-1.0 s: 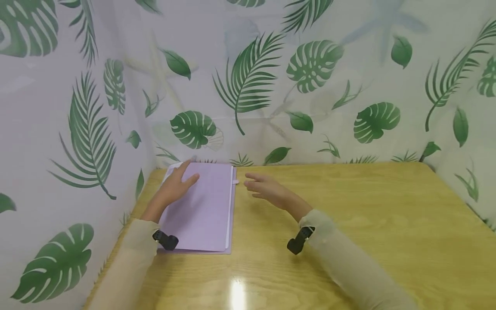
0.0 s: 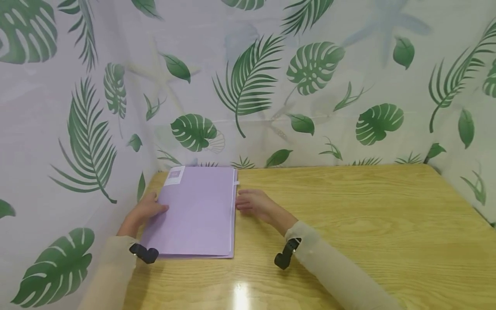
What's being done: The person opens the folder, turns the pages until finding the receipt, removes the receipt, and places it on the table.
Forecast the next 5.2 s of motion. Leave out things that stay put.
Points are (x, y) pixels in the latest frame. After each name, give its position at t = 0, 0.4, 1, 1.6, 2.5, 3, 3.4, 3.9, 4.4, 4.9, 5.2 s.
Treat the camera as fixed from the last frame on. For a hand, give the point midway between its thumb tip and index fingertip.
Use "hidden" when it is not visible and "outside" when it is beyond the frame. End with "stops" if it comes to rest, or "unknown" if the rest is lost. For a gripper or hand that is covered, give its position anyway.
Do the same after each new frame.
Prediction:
purple folder: (194, 211) (204, 211) (236, 205) (275, 203) (278, 205) (279, 204) (279, 204) (278, 203) (277, 201) (273, 204) (269, 206)
left hand: (176, 197) (186, 199) (215, 193) (250, 194) (264, 204) (281, 217) (292, 225) (302, 229) (305, 220) (305, 186) (276, 178)
right hand: (248, 192) (254, 194) (283, 185) (316, 185) (316, 190) (318, 201) (322, 205) stops

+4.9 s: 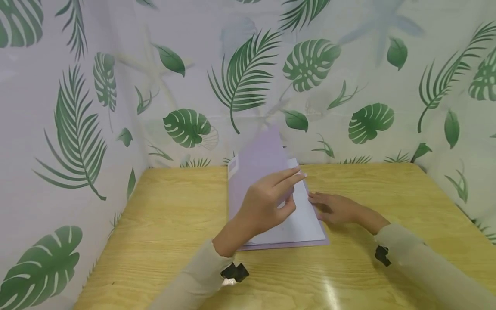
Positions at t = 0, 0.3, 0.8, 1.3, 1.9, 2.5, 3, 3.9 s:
purple folder: (267, 201) (264, 203) (246, 201) (236, 204) stops
printed sheet with a table: (298, 217) (298, 217) (298, 217) (298, 217) (298, 217) (298, 217) (298, 217) (275, 192)
left hand: (300, 183) (272, 175) (199, 177) (175, 209) (200, 203) (225, 188) (258, 192) (270, 226)
right hand: (315, 202) (315, 203) (314, 203) (315, 203) (314, 203) (312, 202) (307, 179) (301, 170)

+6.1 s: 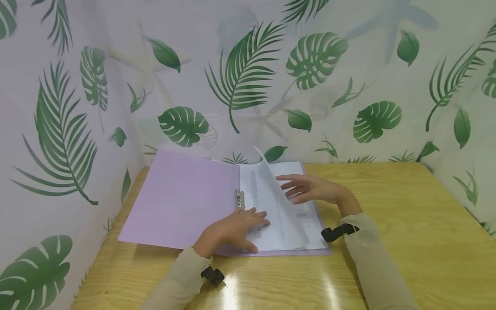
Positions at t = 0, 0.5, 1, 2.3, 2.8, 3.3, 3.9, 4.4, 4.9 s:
printed sheet with a table: (274, 201) (269, 196) (263, 196) (244, 198) (241, 198) (248, 199) (221, 199) (216, 203) (214, 203)
printed sheet with paragraphs: (308, 215) (308, 215) (308, 215) (308, 215) (308, 215) (308, 215) (308, 215) (308, 215) (284, 205)
left hand: (270, 230) (264, 207) (265, 187) (264, 201) (266, 199) (276, 203) (259, 203) (253, 204) (250, 205)
right hand: (289, 187) (278, 187) (273, 185) (266, 184) (281, 172) (288, 168) (299, 169) stops

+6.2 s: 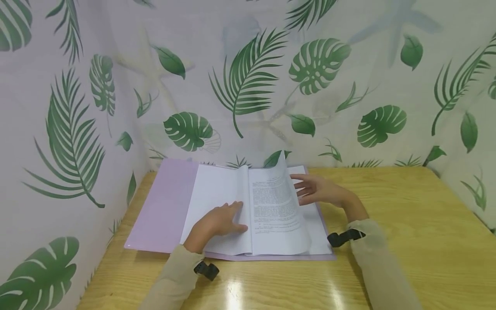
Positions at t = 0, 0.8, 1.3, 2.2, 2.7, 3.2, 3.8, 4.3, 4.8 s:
printed sheet with paragraphs: (277, 206) (271, 202) (267, 200) (259, 197) (251, 201) (232, 203) (225, 204) (220, 208) (219, 205)
right hand: (297, 186) (280, 188) (277, 188) (272, 186) (273, 184) (276, 181) (293, 170) (302, 171) (306, 176)

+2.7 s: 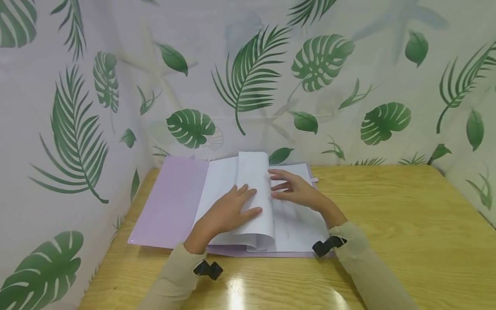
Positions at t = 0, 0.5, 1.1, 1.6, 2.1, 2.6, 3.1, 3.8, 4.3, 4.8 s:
printed sheet with paragraphs: (253, 198) (234, 200) (227, 201) (222, 205) stops
printed sheet with a table: (295, 214) (295, 214) (295, 214) (295, 214) (295, 214) (288, 200) (287, 200) (283, 201) stops
left hand: (265, 196) (261, 200) (262, 205) (256, 206) (259, 209) unknown
right hand: (275, 181) (278, 179) (295, 168) (304, 169) (308, 174) stops

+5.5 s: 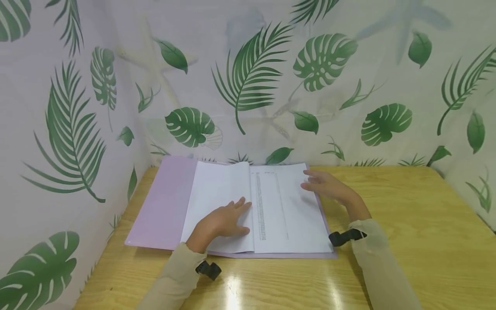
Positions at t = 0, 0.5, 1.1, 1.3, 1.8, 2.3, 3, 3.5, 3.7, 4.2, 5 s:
printed sheet with a table: (286, 207) (286, 207) (286, 208) (286, 207) (287, 205) (286, 204) (284, 204) (280, 205) (274, 206) (271, 202) (266, 198)
right hand: (305, 176) (304, 177) (304, 175) (304, 175) (309, 173) (306, 179) (302, 183) (296, 186) (291, 188) (282, 188) (279, 191)

